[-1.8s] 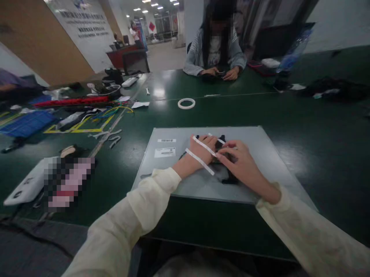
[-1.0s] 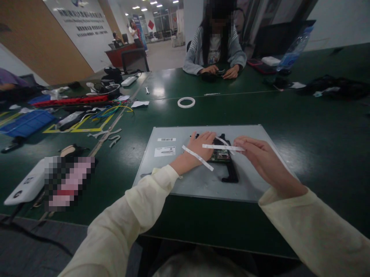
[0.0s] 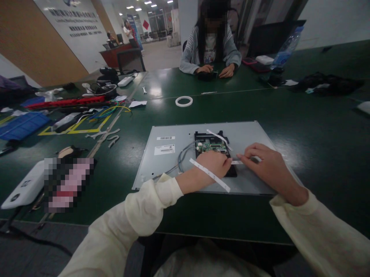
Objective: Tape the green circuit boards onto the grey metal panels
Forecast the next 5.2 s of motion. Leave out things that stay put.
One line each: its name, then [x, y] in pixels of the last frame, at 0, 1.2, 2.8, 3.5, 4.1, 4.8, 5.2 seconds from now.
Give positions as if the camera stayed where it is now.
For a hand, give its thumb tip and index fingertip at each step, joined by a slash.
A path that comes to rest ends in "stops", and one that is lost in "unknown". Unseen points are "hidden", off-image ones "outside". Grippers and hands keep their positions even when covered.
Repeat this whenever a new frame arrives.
white tape strip: [236, 162] [230, 164] [226, 164] stops
white tape strip: [210, 175] [211, 175] [223, 148] [184, 150] [185, 153] [188, 158] [188, 159]
left hand: [231, 160]/[223, 169] [219, 165]/[213, 166] unknown
right hand: [240, 155]/[247, 163] [241, 158]/[245, 162] [227, 154]/[223, 153] [192, 158]/[189, 158] [190, 162]/[184, 157] [188, 171]/[188, 173] [185, 175]/[186, 176]

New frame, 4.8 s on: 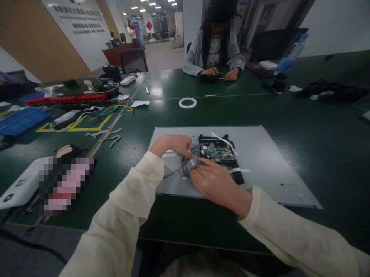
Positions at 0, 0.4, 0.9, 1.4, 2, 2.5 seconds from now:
grey metal panel: [224, 164] [224, 164] [224, 164] [226, 164] [241, 154] [280, 153]
green circuit board on black bracket: [216, 152] [216, 152] [216, 152] [217, 152] [232, 141] [270, 136]
white tape strip: [239, 170] [239, 170] [239, 170] [236, 171] [244, 159] [279, 155]
white tape strip: [193, 162] [193, 163] [191, 156] [190, 155] [204, 135] [241, 123]
white tape strip: [225, 141] [225, 141] [225, 141] [225, 141] [242, 133] [282, 130]
left hand: [191, 158]/[188, 153] [191, 160]/[188, 152] [190, 152]/[187, 152] [187, 149]/[186, 151] [180, 145]/[180, 147] [188, 157]/[184, 159]
right hand: [193, 176]/[193, 177] [191, 180]/[192, 181] [186, 204]/[174, 185] [186, 200]/[174, 183] [195, 168]/[187, 156] [224, 143]/[220, 134]

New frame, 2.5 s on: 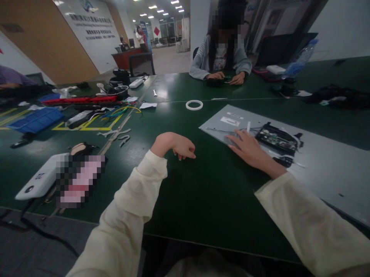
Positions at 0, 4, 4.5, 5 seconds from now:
grey metal panel: [289, 158] [321, 134] stops
green circuit board on black bracket: [277, 140] [343, 132] [332, 120] [324, 112]
white tape strip: [249, 127] [316, 115] stops
left hand: [196, 158]/[191, 159] [202, 164]/[194, 162] stops

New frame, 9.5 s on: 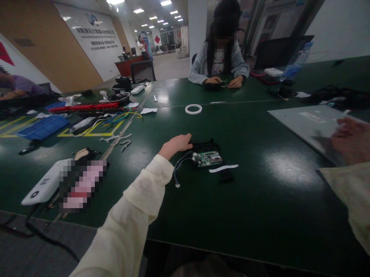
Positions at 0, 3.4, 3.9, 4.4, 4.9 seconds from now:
white tape strip: hidden [192, 134] [179, 138] [180, 140] [182, 140]
white tape strip: [341, 117] [184, 142] [179, 140] [183, 143] [183, 145]
right hand: [362, 112]/[337, 110] [198, 128]/[192, 126] [186, 145]/[185, 134] [190, 148]/[189, 135] [267, 131]/[278, 124]

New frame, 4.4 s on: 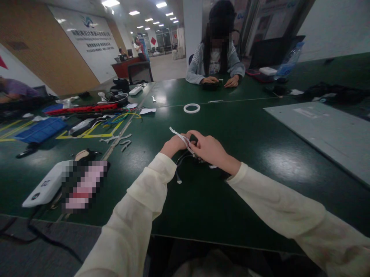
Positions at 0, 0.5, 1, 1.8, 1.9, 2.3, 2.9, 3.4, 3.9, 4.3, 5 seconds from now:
grey metal panel: [327, 135] [327, 135] [324, 135] [307, 145] [304, 146] [294, 147] [286, 149] [266, 155] [254, 164] [240, 166] [237, 166]
green circuit board on black bracket: [206, 155] [206, 155] [206, 155] [210, 153] [211, 153] [211, 153] [210, 146] [212, 133] [221, 145] [231, 151] [230, 151]
white tape strip: [214, 166] [214, 166] [214, 166] [225, 160] [226, 159] [227, 159] [227, 154] [233, 138] [241, 155] [251, 164] [249, 163]
white tape strip: [180, 137] [182, 137] [182, 137] [191, 147] [193, 148] [194, 149] [184, 140] [176, 131] [193, 142] [206, 150] [199, 148]
white tape strip: [183, 141] [183, 142] [183, 142] [190, 150] [191, 152] [192, 152] [178, 142] [170, 135] [187, 145] [200, 153] [193, 149]
right hand: [189, 145]/[188, 133] [264, 127]/[273, 120] [269, 131]/[274, 126] [247, 140]/[245, 133] [246, 141]/[243, 135] [240, 145]/[238, 134] [243, 143]/[235, 140] [227, 179]/[219, 181] [228, 228]/[213, 223] [223, 234]/[210, 226] [224, 241]/[211, 231]

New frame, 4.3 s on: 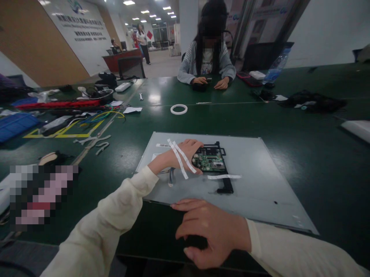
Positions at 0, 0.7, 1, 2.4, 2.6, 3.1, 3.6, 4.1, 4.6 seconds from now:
white tape strip: [185, 157] [177, 154] [177, 154] [168, 146] [177, 153] [177, 153] [177, 149] [182, 154] [194, 168]
white tape strip: [179, 160] [171, 156] [172, 155] [161, 146] [172, 154] [171, 153] [170, 151] [176, 157] [187, 171]
left hand: [201, 174]/[204, 148] [193, 174]/[198, 143] [191, 172]/[197, 143] [179, 157]/[175, 158] [181, 164]/[176, 164] [175, 167]/[176, 168] [192, 160]/[194, 144] [194, 174]/[202, 140] [206, 172]/[222, 156]
right hand: [186, 257]/[177, 245] [186, 265]/[177, 251] [186, 267]/[176, 254] [185, 257]/[180, 255] [185, 257]/[180, 255] [185, 258]/[180, 254] [185, 256]/[181, 253] [184, 255]/[180, 253] [182, 249]/[179, 249]

